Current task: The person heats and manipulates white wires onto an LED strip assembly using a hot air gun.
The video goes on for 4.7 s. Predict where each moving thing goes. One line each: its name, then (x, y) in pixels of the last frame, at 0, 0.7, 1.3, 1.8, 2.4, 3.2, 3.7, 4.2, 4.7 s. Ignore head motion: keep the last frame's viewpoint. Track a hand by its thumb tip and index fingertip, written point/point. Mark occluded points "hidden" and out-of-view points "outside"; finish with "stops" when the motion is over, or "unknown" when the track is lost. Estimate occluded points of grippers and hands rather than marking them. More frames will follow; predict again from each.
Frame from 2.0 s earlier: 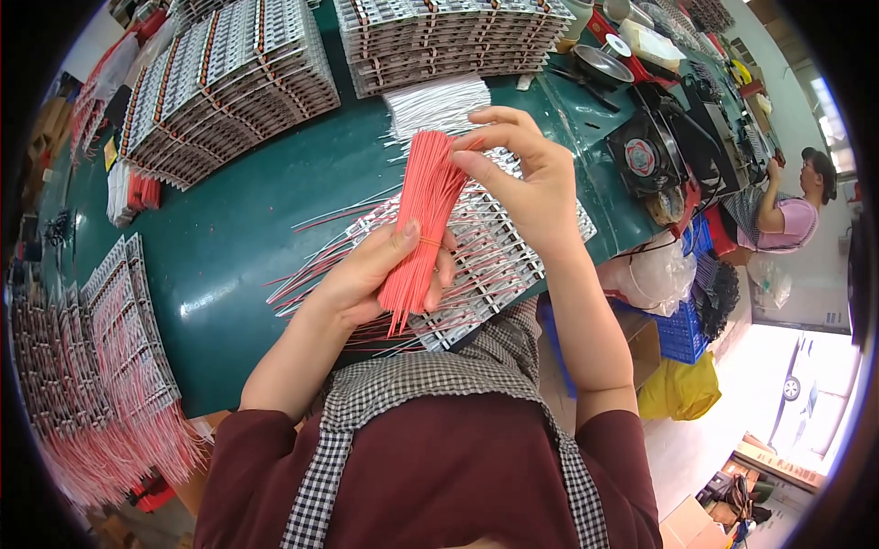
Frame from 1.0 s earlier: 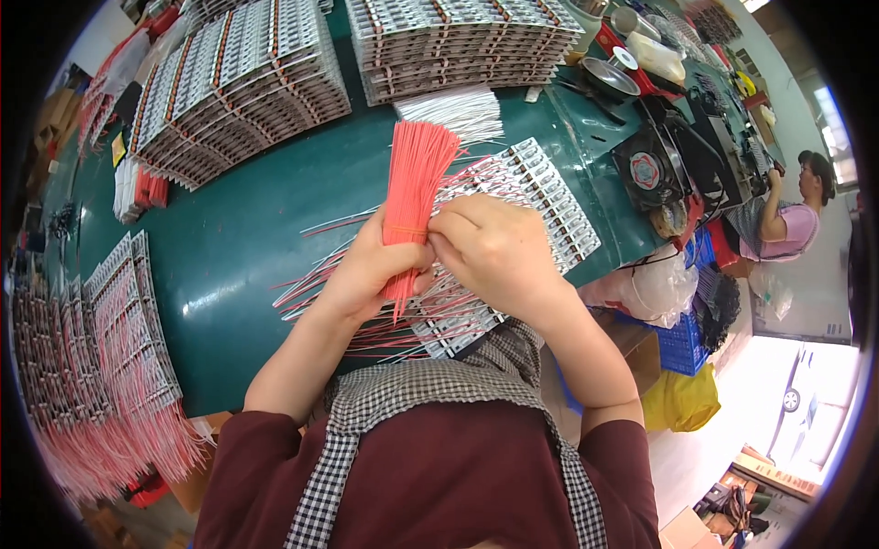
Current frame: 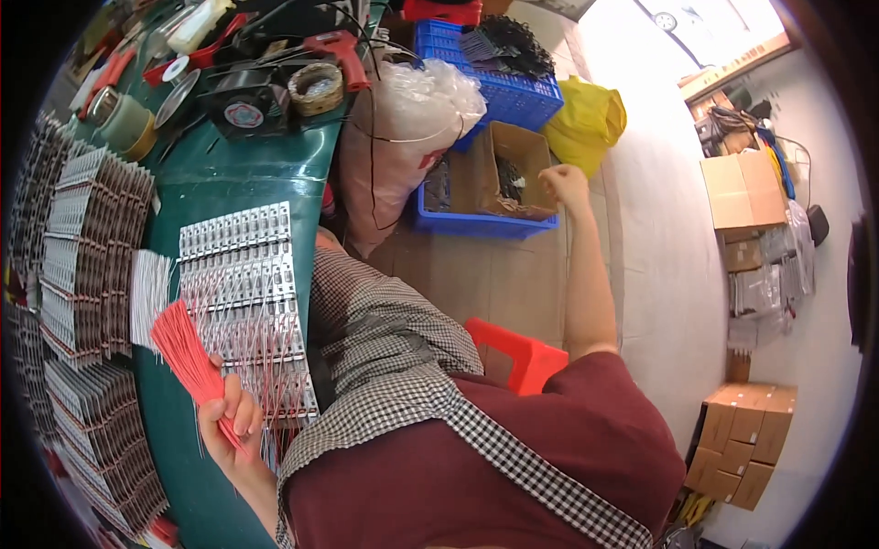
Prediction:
bundle of red wires: (196, 368) (134, 417) (134, 413) (137, 413) (145, 456) (147, 447) (152, 442) (169, 425) (153, 405)
left hand: (215, 398)/(213, 357) (179, 423)/(165, 407) (157, 398)/(134, 397) (157, 396)/(135, 398) (145, 428)/(138, 430) (146, 420)/(136, 418) (182, 445)/(151, 427) (176, 429)/(166, 426) (165, 410)/(154, 408)
right hand: (538, 174)/(538, 179) (126, 465)/(92, 428) (138, 447)/(104, 425) (144, 452)/(107, 424) (178, 451)/(115, 427) (167, 434)/(153, 423) (182, 431)/(182, 424) (180, 413)/(167, 397) (211, 429)/(191, 419)

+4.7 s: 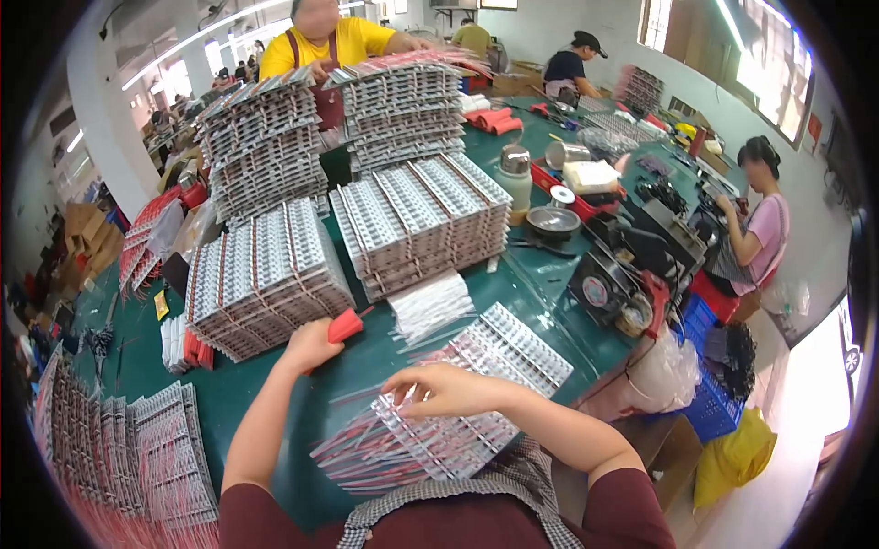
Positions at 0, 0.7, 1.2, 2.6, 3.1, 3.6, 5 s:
LED strip panel with red and white wires: (401, 63) (401, 63) (401, 63) (401, 63) (291, 99) (118, 429) (168, 476)
left hand: (340, 346)/(333, 333) (349, 339)/(329, 316) (354, 344)/(333, 311) (326, 242)/(297, 216) (261, 100)/(250, 96) (71, 377)/(66, 350) (220, 457)/(187, 429)
right hand: (403, 413)/(388, 388) (577, 455)/(566, 436) (457, 357)/(436, 353) (401, 339)/(392, 321) (554, 399)/(539, 390) (567, 396)/(549, 386) (502, 430)/(486, 422)

